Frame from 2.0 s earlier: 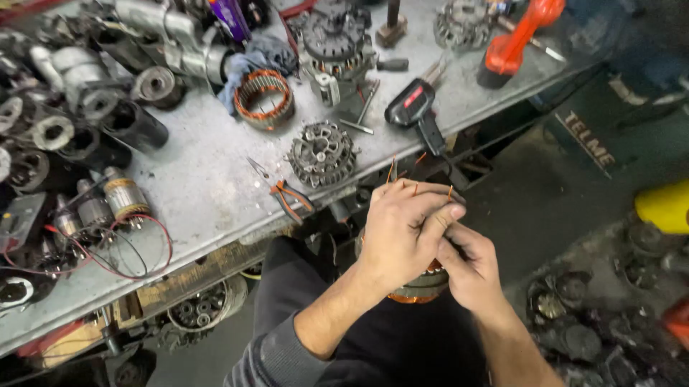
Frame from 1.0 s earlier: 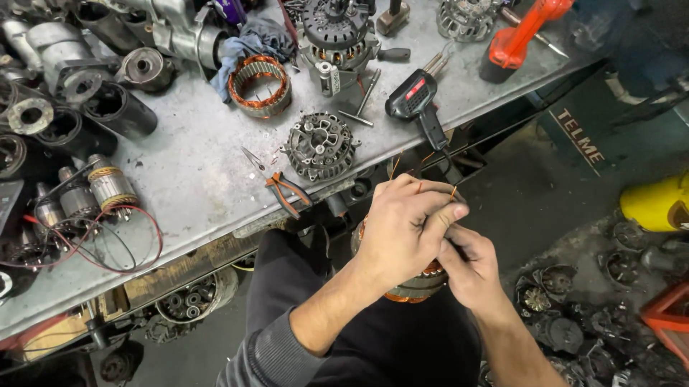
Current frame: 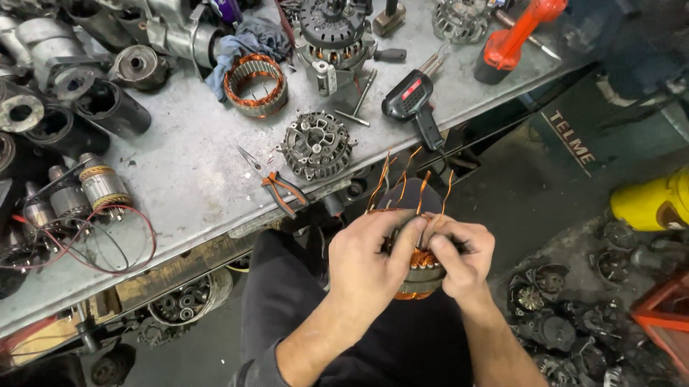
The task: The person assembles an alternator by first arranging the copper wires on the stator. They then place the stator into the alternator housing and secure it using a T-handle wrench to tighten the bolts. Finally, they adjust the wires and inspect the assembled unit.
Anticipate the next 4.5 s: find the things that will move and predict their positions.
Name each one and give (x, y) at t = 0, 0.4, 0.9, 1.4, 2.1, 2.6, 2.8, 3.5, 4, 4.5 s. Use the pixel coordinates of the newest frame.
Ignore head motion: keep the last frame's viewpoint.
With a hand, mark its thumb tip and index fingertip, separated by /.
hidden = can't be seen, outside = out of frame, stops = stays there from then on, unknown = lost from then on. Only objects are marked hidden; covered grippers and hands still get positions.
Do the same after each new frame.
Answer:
copper-wound stator with long leads: (416, 258) (431, 254) (431, 246) (428, 240) (434, 242) (431, 244) (432, 245) (440, 240) stops
left hand: (419, 223)/(412, 215) (446, 226)/(439, 217) (446, 216)/(438, 211) (451, 222)/(429, 222) (451, 207)/(444, 205) (444, 213)/(441, 202) (444, 218)/(432, 215) (473, 248)/(446, 197) (474, 255)/(444, 180) (470, 251)/(448, 182)
right hand: (437, 238)/(432, 246) (450, 205)/(447, 201) (461, 186)/(457, 183) (461, 180)/(454, 175) (461, 175)/(452, 186) (459, 174)/(449, 181) (463, 174)/(451, 180) (484, 195)/(495, 176) (487, 244)/(471, 235) (485, 244)/(474, 233)

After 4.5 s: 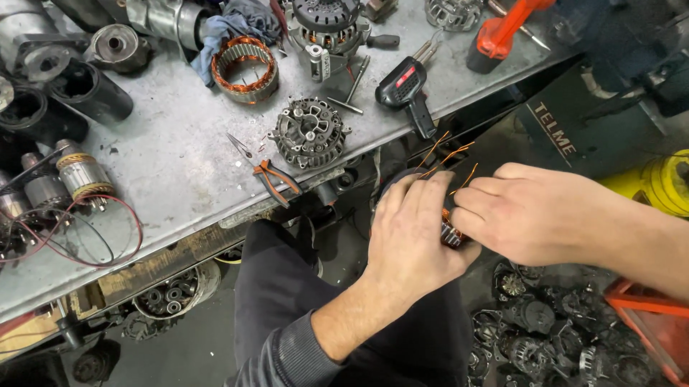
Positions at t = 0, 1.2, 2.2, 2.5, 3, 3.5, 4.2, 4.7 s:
copper-wound stator with long leads: (435, 228) (435, 230) (431, 230) (428, 244) (427, 251) (419, 255) (420, 263) (418, 264)
left hand: (468, 241)/(447, 170) (476, 244)/(454, 171) (456, 224)/(429, 203) (443, 213)/(440, 206) (443, 213)/(438, 215) (429, 226)/(417, 203) (407, 196)/(410, 211) (402, 215)/(399, 198)
right hand: (482, 233)/(472, 222) (495, 234)/(474, 225) (495, 233)/(485, 181) (445, 253)/(447, 215) (428, 255)/(436, 245) (433, 265)/(445, 252) (445, 271)/(452, 255) (450, 282)/(449, 264)

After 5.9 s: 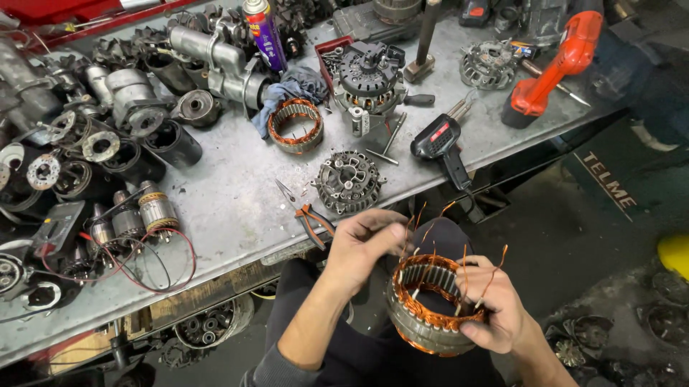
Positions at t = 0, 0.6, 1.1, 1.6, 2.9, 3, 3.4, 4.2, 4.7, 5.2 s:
copper-wound stator with long leads: (436, 303) (434, 307) (424, 308) (422, 309) (445, 296) (443, 295) (443, 292) (439, 290) (447, 293) (428, 295)
left hand: (398, 229)/(403, 221) (415, 254)/(411, 245) (414, 261)/(401, 242) (410, 251)/(407, 246) (407, 240)/(409, 244) (409, 242)/(406, 242) (407, 232)/(402, 242) (413, 239)/(412, 231) (429, 271)/(408, 236) (484, 282)/(458, 232)
right hand: (463, 326)/(472, 311) (458, 337)/(453, 313) (445, 342)/(466, 322) (442, 340)/(464, 318) (495, 308)/(492, 293) (493, 309)/(488, 291) (493, 306)/(485, 290) (484, 303)/(483, 289) (499, 313)/(488, 292) (477, 289)/(466, 294)

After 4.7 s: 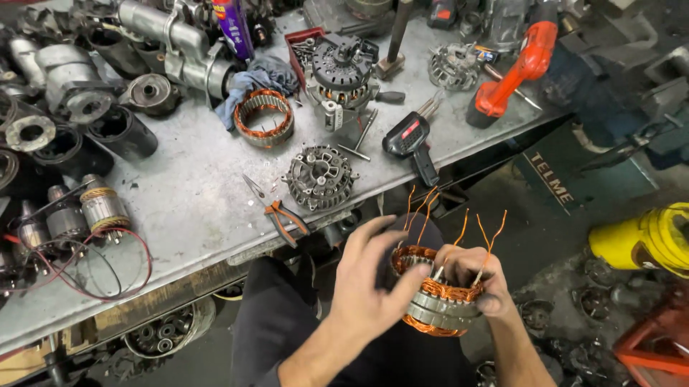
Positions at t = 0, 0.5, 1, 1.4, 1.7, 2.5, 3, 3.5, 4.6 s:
copper-wound stator with long leads: (435, 289) (415, 292) (442, 306) (447, 296) (429, 288) (443, 282) (482, 258) (427, 245) (426, 251)
left hand: (423, 269)/(402, 234) (476, 278)/(448, 229) (473, 270)/(480, 241) (455, 280)/(453, 263) (471, 284)/(461, 277) (464, 338)/(443, 289) (474, 320)/(485, 276) (384, 273)/(397, 242) (328, 211)/(310, 174)
right hand: (488, 308)/(473, 287) (463, 284)/(450, 289) (467, 310)/(446, 285) (486, 286)/(469, 280) (477, 279)/(448, 273) (491, 269)/(474, 273) (534, 303)/(505, 246) (406, 282)/(466, 246) (404, 291)/(461, 249)

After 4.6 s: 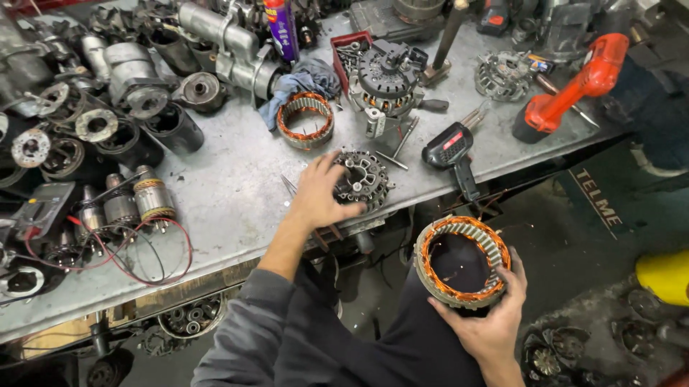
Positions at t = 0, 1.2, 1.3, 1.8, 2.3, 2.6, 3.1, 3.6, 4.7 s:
copper-wound stator with long leads: (462, 261) (459, 264) (461, 264) (493, 269) outside outside outside (662, 364) (670, 381)
vented aluminum alternator housing: (358, 181) (352, 180) (354, 183) (369, 193) (485, 277) (463, 269) (499, 317) (477, 300) (515, 308)
left hand: (361, 209)/(345, 171) (296, 184)/(345, 169) (297, 189)/(349, 176) (304, 208)/(365, 190) (445, 307)/(470, 273) (416, 297)/(450, 273) (468, 321)/(476, 278) (450, 300)/(435, 261) (491, 310)/(459, 271)
right hand: (434, 300)/(502, 264) (433, 296)/(488, 269) (434, 297)/(489, 271) (462, 304)/(520, 285) outside outside outside/(664, 342) outside/(654, 328) outside/(621, 328)

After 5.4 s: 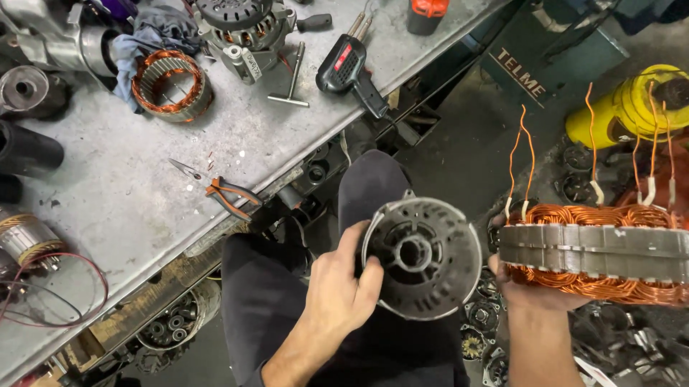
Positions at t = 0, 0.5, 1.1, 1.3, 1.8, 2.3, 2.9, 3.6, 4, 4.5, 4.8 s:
copper-wound stator with long leads: (598, 254) (597, 265) (528, 339) (476, 341) (661, 339) (493, 312) (463, 285) (460, 285) (464, 275) (465, 263) (463, 264)
vented aluminum alternator housing: (421, 257) (409, 259) (416, 271) stops
left hand: (370, 257)/(368, 222) (381, 252)/(345, 212) outside/(414, 308) (365, 372)/(342, 205) (563, 306)/(546, 148) (435, 354)/(412, 210) (406, 282)/(401, 204) (402, 286)/(403, 199) (413, 268)/(405, 201) (410, 250)/(407, 194) (410, 252)/(406, 192)
right hand: (624, 261)/(554, 213) (614, 278)/(547, 213) outside/(546, 267) outside/(539, 298) outside (537, 386)/(564, 274) (538, 329)/(523, 257) (525, 339)/(519, 261) (535, 324)/(525, 251) (537, 305)/(521, 240) (537, 311)/(524, 241)

